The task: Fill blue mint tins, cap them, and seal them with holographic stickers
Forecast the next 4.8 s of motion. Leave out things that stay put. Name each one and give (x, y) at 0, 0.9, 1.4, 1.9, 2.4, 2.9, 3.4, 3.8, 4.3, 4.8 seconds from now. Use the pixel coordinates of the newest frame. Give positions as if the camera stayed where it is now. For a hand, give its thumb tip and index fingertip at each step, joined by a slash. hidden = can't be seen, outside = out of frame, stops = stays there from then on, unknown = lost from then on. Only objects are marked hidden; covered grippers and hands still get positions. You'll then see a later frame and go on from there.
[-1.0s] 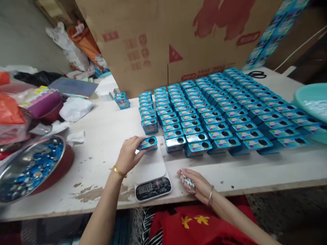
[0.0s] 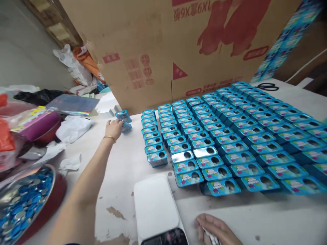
blue mint tin: (125, 126) (158, 217) stops
handful of white mints: (212, 239) outside outside outside outside outside outside outside outside outside
left hand: (123, 126)/(123, 127) outside outside outside outside outside outside outside (167, 223)/(168, 212) (117, 243)/(120, 232)
right hand: (197, 216)/(196, 227) outside outside outside (199, 230)/(194, 234) (208, 227)/(195, 226) outside outside (213, 244)/(207, 244) outside/(208, 232)

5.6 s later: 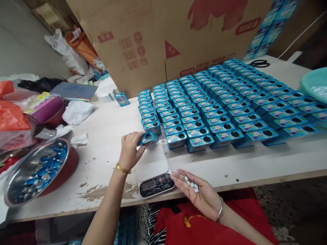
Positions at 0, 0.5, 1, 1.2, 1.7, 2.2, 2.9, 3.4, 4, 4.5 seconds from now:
blue mint tin: (147, 140) (153, 134) stops
blue mint tin: (122, 99) (122, 99) (121, 98) (123, 101) (127, 131) (128, 157) (130, 158) (130, 158) (128, 158) (140, 153)
handful of white mints: (192, 184) (189, 176) (172, 164) (159, 162) (164, 172) (177, 188) (179, 184) (174, 192) (165, 194) (169, 190)
left hand: (149, 144)/(147, 135) (152, 135)/(149, 123) (123, 99)/(122, 95) (124, 97)/(123, 97) (120, 128)/(119, 127) (133, 156)/(134, 141) (147, 140)/(144, 127) (103, 166)/(103, 156) (122, 168)/(118, 152) (137, 157)/(132, 139)
right hand: (184, 174)/(180, 171) (181, 165)/(178, 165) (170, 159)/(167, 158) (155, 153)/(154, 157) (158, 163)/(156, 164) (169, 177)/(165, 176) (173, 175)/(169, 174) (169, 182)/(168, 182) (162, 184)/(159, 185) (163, 180)/(161, 182)

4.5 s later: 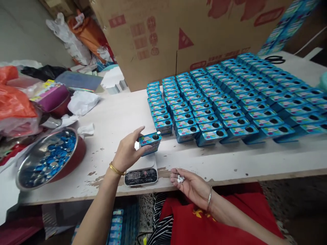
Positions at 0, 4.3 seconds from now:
blue mint tin: (150, 143) (165, 135)
left hand: (150, 146)/(146, 127) (142, 176)/(133, 170)
right hand: (174, 169)/(173, 171) (243, 180)/(244, 160)

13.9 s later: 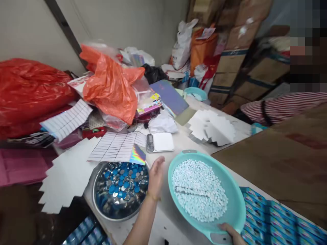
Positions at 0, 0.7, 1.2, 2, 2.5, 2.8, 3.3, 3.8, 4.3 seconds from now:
steel bowl of blue caps: (121, 189) (140, 221) (163, 234) stops
handful of blue metal caps: hidden hidden (167, 212) (171, 232) (173, 238) outside outside outside outside
left hand: (160, 161)/(159, 157) (114, 228)/(110, 213) (157, 224)/(150, 201) (163, 235)/(163, 223) (164, 235)/(160, 225) outside (279, 197)/(279, 198) (263, 183)/(256, 175) outside/(306, 229)

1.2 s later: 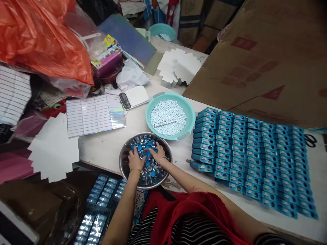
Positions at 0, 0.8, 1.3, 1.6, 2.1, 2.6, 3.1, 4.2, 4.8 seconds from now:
handful of blue metal caps: (151, 148) (155, 156) (156, 157) (188, 171) (251, 161) (246, 138) (239, 134) (246, 132) (245, 131)
left hand: (145, 157)/(137, 147) (148, 158)/(148, 153) (148, 156)/(145, 154) (175, 156)/(168, 153) (221, 107)/(220, 108) (214, 105)/(211, 101) (242, 120)/(233, 120) (220, 106)/(219, 107) (215, 109)/(209, 107)
right hand: (150, 150)/(156, 143) (156, 148)/(150, 148) (157, 147)/(150, 149) (188, 156)/(179, 160) (253, 146)/(238, 149) (246, 128)/(233, 133) (237, 125)/(228, 131) (247, 125)/(236, 125) (248, 123)/(233, 126)

